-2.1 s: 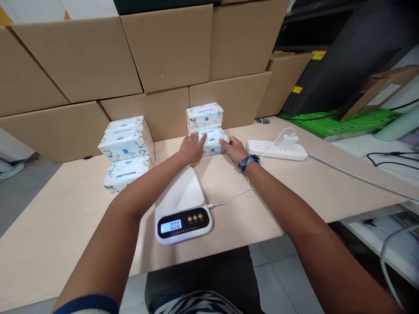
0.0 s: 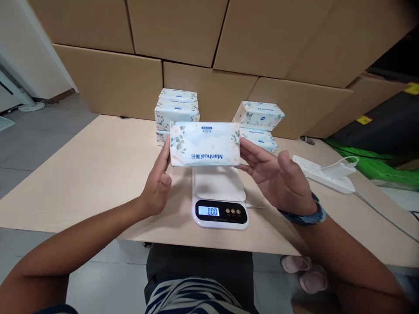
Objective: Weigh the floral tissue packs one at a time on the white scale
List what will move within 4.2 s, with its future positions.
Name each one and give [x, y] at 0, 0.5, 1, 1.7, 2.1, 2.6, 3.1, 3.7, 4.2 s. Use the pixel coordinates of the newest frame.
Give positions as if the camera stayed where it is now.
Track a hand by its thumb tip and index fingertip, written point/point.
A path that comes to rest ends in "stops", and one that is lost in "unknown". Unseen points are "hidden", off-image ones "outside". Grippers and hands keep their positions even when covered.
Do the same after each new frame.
floral tissue pack: [205, 144] [229, 162] [231, 163] [235, 163] [236, 163] [230, 161] [229, 161] [229, 163] [233, 163]
left hand: [167, 178]/[170, 134] [196, 183]/[202, 158] [188, 179]/[199, 160] [189, 176]/[201, 161] [189, 176]/[202, 162] [188, 159]/[191, 160] [194, 162]/[193, 163] [201, 180]/[191, 164] [199, 174]/[183, 152]
right hand: [281, 146]/[235, 142] [259, 169]/[246, 159] [269, 167]/[252, 165] [271, 166]/[260, 164] [269, 167]/[258, 164] [270, 164]/[256, 161] [266, 166]/[253, 163] [242, 196]/[250, 164] [250, 193]/[258, 161]

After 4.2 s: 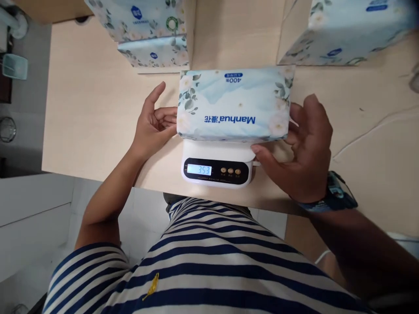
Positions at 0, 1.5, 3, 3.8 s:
floral tissue pack: [234, 105] [222, 113] stops
left hand: [184, 125]/[164, 85] [174, 132]/[175, 99] [160, 126]/[168, 91] [158, 128]/[167, 92]
right hand: [249, 156]/[290, 96] [370, 135]/[358, 96] [372, 137]/outside [370, 131]/outside

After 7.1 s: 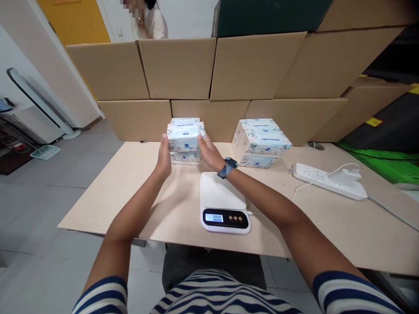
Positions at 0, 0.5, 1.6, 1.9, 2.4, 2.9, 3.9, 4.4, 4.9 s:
floral tissue pack: [186, 139] [229, 172] [230, 174] [231, 174] [231, 174] [231, 174] [231, 174] [228, 172] [244, 167]
left hand: [163, 131]/[178, 127] [205, 176]/[209, 167] [205, 185]/[205, 168] [202, 181]/[203, 168] [195, 174]/[198, 165] [192, 169]/[195, 160] [193, 171]/[193, 162] [204, 173]/[202, 161] [219, 177]/[222, 159]

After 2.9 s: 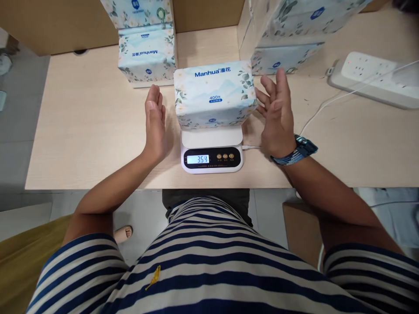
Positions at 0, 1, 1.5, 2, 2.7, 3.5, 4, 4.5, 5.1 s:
floral tissue pack: [215, 94] [215, 94] [208, 92] [239, 68] [290, 77] [283, 70] [293, 69] stops
floral tissue pack: [147, 57] [147, 57] [147, 57] [147, 57] [147, 57] [147, 57] [147, 57] [145, 56] [215, 85]
left hand: [146, 96]/[155, 78] [147, 100]/[154, 83] [153, 101]/[164, 76] [173, 106]/[196, 61] [281, 50]/[261, 76] [276, 47]/[263, 63] [138, 31]/[127, 24] [122, 60]/[125, 46] [181, 120]/[173, 97]
right hand: [275, 108]/[271, 67] [285, 95]/[278, 67] unknown

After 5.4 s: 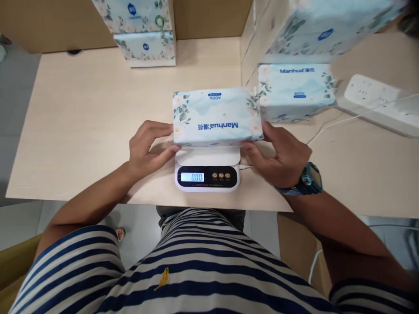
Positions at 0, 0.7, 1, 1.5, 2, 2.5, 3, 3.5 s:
left hand: [182, 150]/[174, 132] [158, 134]/[163, 141] [163, 147]/[160, 147] [170, 143]/[160, 143] [170, 145]/[159, 140] [143, 154]/[130, 89] [131, 141]/[141, 90] [130, 142]/[142, 86]
right hand: [241, 143]/[247, 119] [237, 158]/[258, 114] [241, 152]/[249, 139] [237, 153]/[250, 145] [239, 152]/[251, 141] [289, 140]/[272, 110] [293, 156]/[276, 108] [301, 163]/[285, 103]

